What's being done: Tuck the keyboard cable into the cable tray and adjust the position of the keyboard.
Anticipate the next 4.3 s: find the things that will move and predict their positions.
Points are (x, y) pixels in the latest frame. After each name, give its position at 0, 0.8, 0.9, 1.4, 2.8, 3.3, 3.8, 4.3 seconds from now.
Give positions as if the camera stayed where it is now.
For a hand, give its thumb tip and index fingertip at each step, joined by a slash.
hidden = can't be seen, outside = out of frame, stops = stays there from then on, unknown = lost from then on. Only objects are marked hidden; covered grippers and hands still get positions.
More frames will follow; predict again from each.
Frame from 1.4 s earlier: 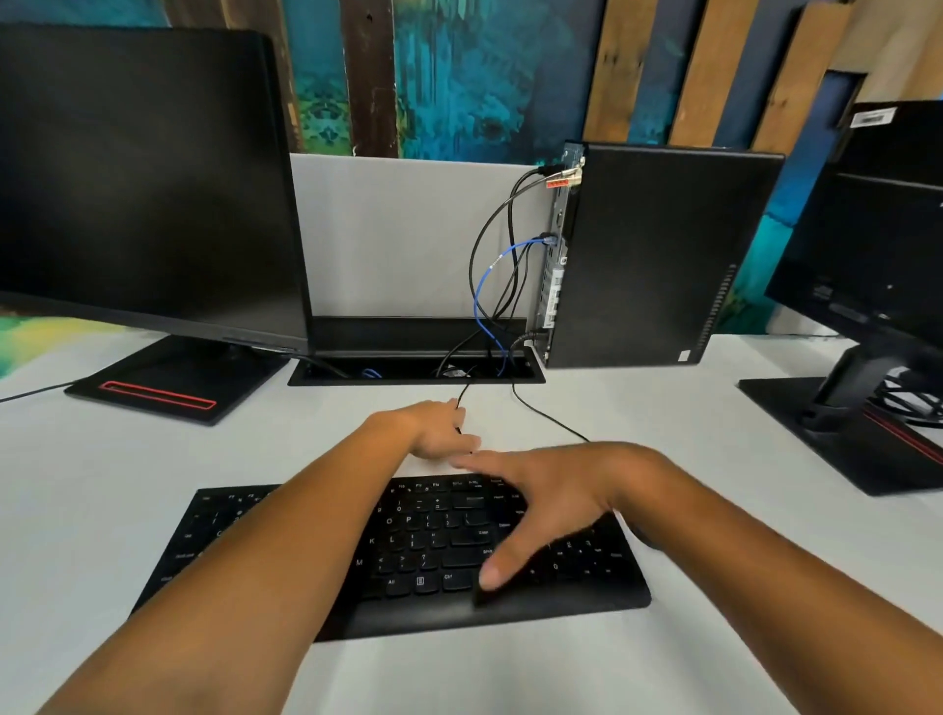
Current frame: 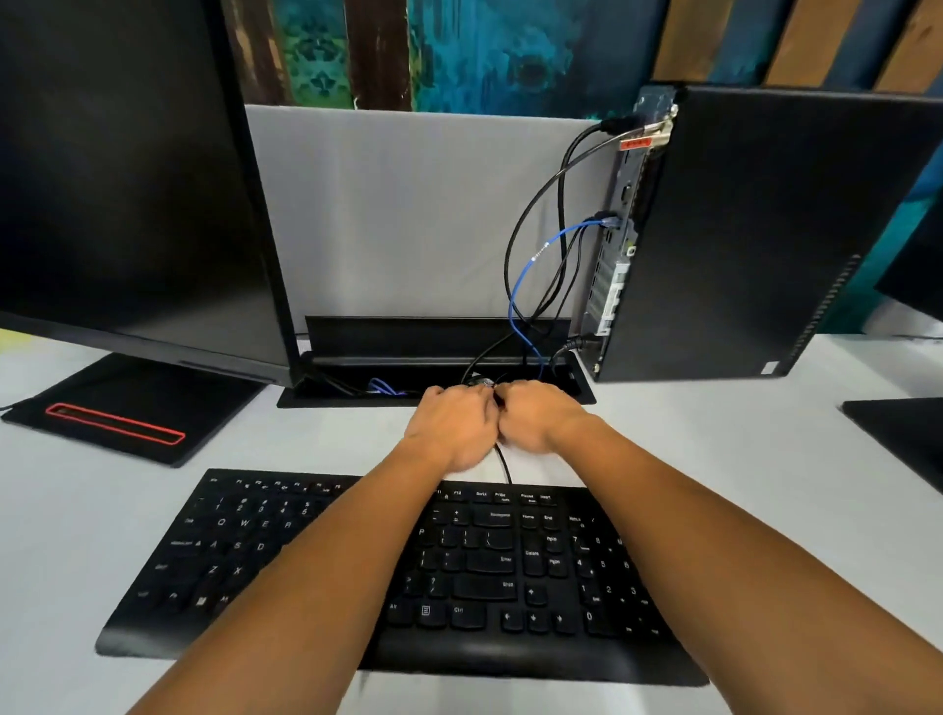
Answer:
black keyboard: (413, 572) (413, 572) (413, 572) (413, 572) (399, 534) (404, 526) (393, 527) (375, 536)
black wired mouse: (742, 601) (742, 601) (742, 601) (742, 601) (742, 601) (742, 601) (742, 601) (723, 564)
left hand: (492, 397)/(490, 396) (525, 398)/(537, 384) (532, 402)/(540, 390) (515, 391)/(533, 398) (453, 438)/(459, 425) (441, 474)/(428, 487) (473, 484)/(467, 468) (621, 514)/(606, 475)
right hand: (501, 414)/(496, 400) (567, 397)/(552, 405) (548, 390)/(546, 407) (530, 383)/(539, 410) (546, 708)/(502, 506) (537, 683)/(488, 530) (547, 642)/(505, 524) (719, 559)/(695, 522)

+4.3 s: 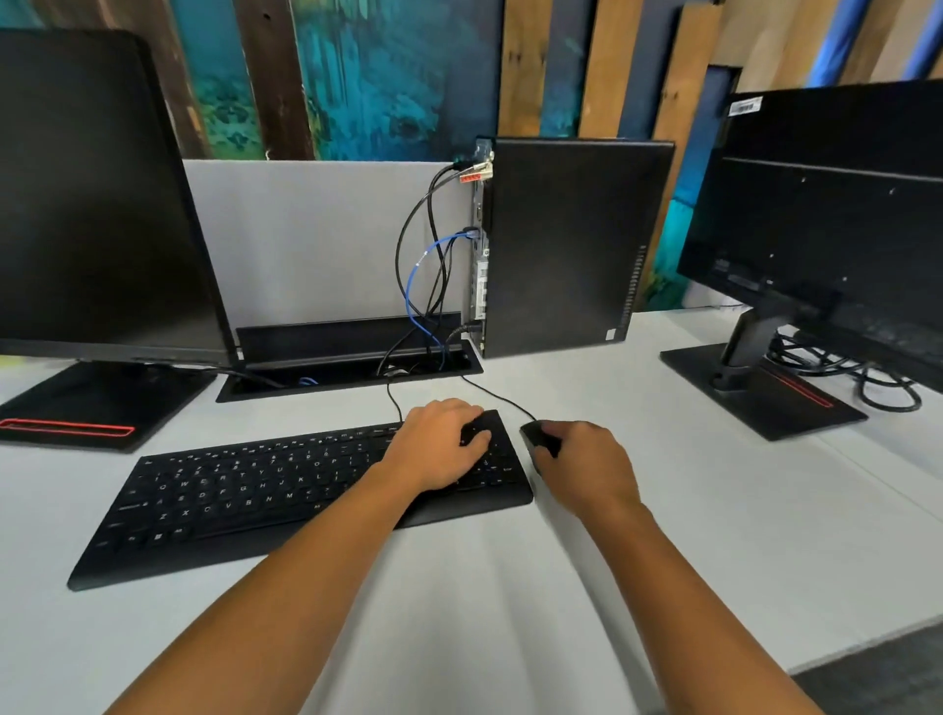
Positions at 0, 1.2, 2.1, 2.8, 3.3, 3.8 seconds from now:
black keyboard: (309, 491) (329, 501) (329, 501) (329, 501) (329, 501) (327, 488)
black keyboard cable: (393, 400) (393, 400) (402, 422) (401, 423) (400, 417) (391, 396)
black wired mouse: (548, 445) hidden hidden hidden (534, 474) (536, 453)
thin black mouse cable: (498, 397) (498, 397) (443, 368) (438, 386) (434, 380) (468, 393)
left hand: (488, 432)/(481, 412) (404, 382)/(399, 355) (431, 373)/(429, 382) (418, 378)/(420, 369) (406, 379)/(405, 363) (410, 413)/(391, 401)
right hand: (549, 445)/(538, 429) (437, 381)/(443, 358) (446, 375)/(434, 377) (443, 361)/(432, 358) (456, 377)/(443, 371) (513, 421)/(523, 431)

